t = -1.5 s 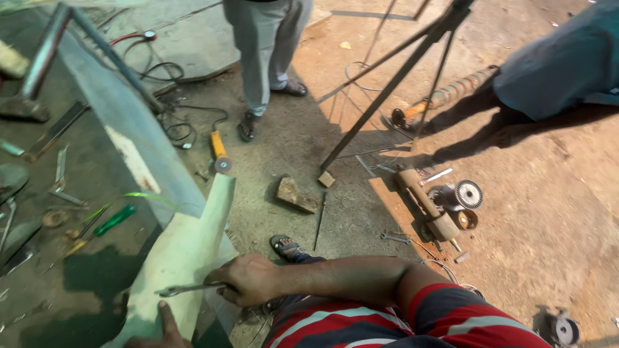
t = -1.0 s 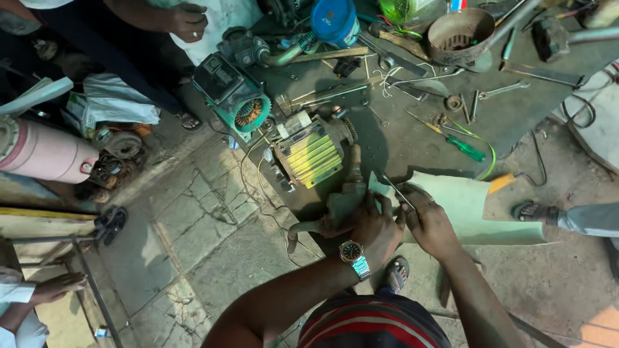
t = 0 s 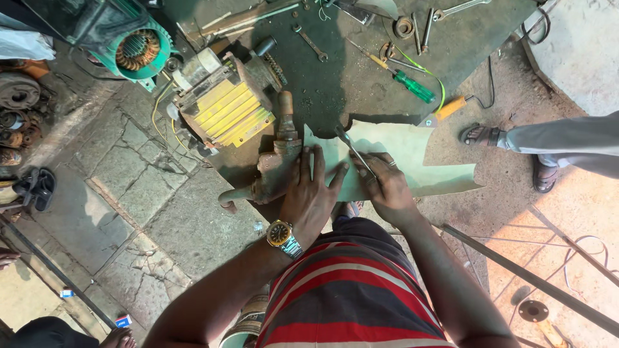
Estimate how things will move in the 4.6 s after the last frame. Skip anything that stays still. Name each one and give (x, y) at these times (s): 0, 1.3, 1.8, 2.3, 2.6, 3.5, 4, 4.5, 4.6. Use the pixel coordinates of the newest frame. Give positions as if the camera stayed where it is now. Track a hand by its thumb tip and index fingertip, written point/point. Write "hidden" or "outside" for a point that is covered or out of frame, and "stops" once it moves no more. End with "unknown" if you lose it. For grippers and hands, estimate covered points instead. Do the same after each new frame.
open-ended steel wrench: (358, 156) (345, 169) (338, 158) (337, 156) (332, 162) (336, 159) (335, 160) stops
pale green gasket sheet: (387, 158) (389, 166) (389, 169) (389, 170) (389, 163) (390, 160) (388, 168) (388, 164) (386, 162)
right hand: (362, 172)/(355, 158) (360, 194)/(352, 170) (361, 194)/(346, 162) (358, 194)/(344, 158) (356, 195)/(341, 162) (356, 191)/(343, 158) (353, 196)/(343, 165) stops

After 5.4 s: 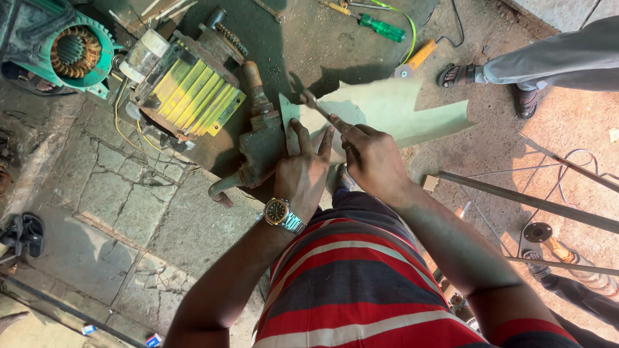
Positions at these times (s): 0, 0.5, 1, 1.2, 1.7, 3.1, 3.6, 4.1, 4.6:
open-ended steel wrench: (327, 115) (330, 120) (338, 114) (332, 123) (342, 116) (361, 115) (349, 132) stops
right hand: (350, 146)/(335, 114) (352, 146)/(336, 123) (358, 145)/(344, 111) (354, 150)/(338, 123) (361, 146)/(349, 112) (366, 143)/(358, 119) (365, 149)/(358, 126) (365, 151)/(359, 129) (364, 155)/(358, 131)

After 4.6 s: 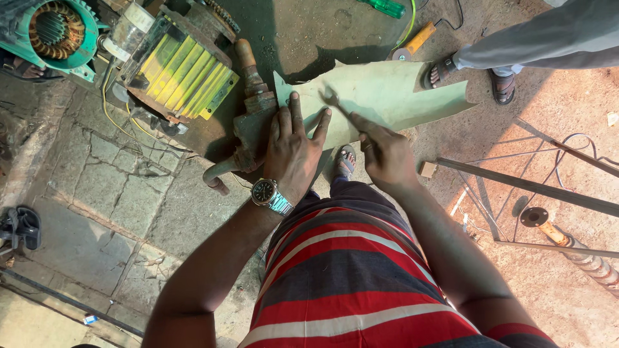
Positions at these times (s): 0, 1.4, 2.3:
open-ended steel wrench: (348, 115) (351, 118) (362, 122)
right hand: (361, 135)/(356, 111) (366, 138)/(356, 116) (371, 145)/(366, 119)

